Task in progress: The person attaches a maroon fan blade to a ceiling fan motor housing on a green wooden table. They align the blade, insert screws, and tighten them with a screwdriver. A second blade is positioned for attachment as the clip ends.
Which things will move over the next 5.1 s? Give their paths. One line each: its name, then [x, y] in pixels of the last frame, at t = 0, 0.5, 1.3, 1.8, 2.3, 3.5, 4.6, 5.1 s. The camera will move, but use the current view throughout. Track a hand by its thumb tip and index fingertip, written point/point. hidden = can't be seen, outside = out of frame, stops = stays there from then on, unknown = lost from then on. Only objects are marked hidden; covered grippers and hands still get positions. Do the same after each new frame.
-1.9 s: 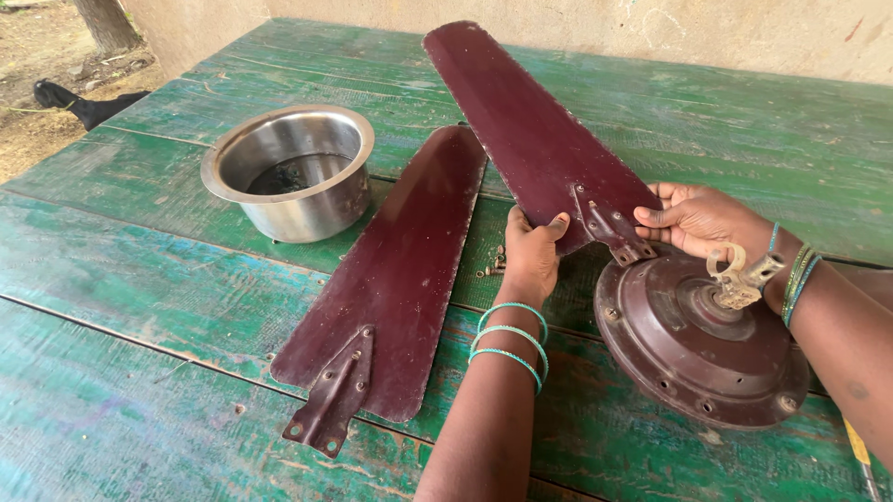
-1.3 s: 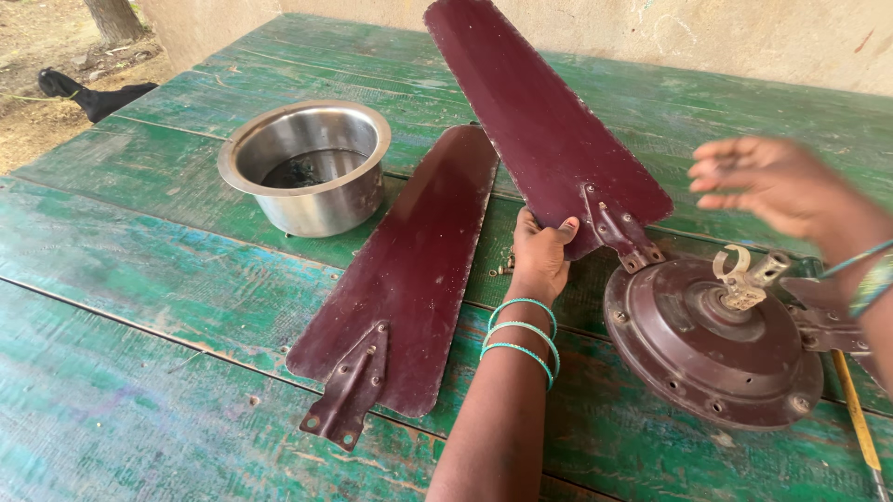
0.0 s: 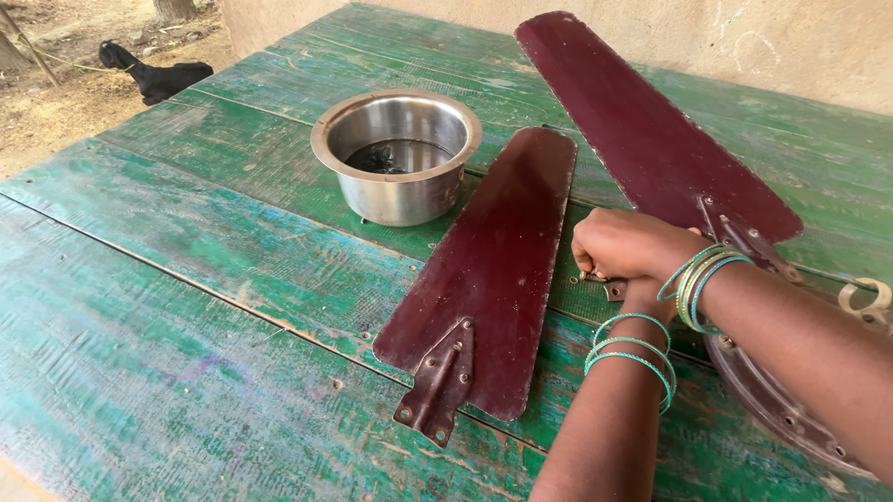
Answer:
left hand: [659, 238]/[683, 234] [654, 238]/[673, 233] [665, 227]/[675, 217] [670, 227]/[673, 213] [680, 223]/[670, 205] [678, 226]/[654, 209] [676, 225]/[651, 204] [670, 225]/[647, 203]
right hand: [606, 269]/[596, 267] [582, 275]/[582, 268] [578, 283]/[599, 281] [599, 283]/[613, 274] [601, 248]/[600, 237] [807, 243]/[798, 234] [809, 251]/[781, 235] [810, 248]/[784, 234]

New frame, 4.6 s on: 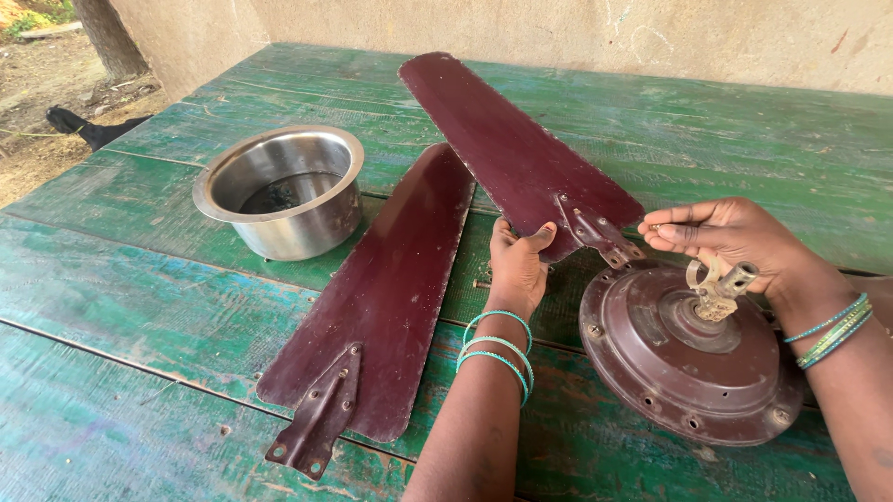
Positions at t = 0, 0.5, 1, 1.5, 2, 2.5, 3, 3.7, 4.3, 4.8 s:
maroon fan blade: [515, 155] [512, 146] [518, 144] [516, 141] [509, 148] [511, 142] [508, 130] [507, 143] stops
small metal screw: [649, 227] [648, 225] [644, 239] [635, 253] [627, 260] [626, 267] stops
right hand: [671, 233]/[651, 221] [672, 230]/[653, 220] [664, 241]/[647, 224] [652, 247]/[636, 236] [640, 259]/[628, 249] [639, 271]/[629, 261] [634, 270]/[623, 259] [624, 266]/[616, 262] [629, 273]/[634, 268] [625, 268]/[623, 266]

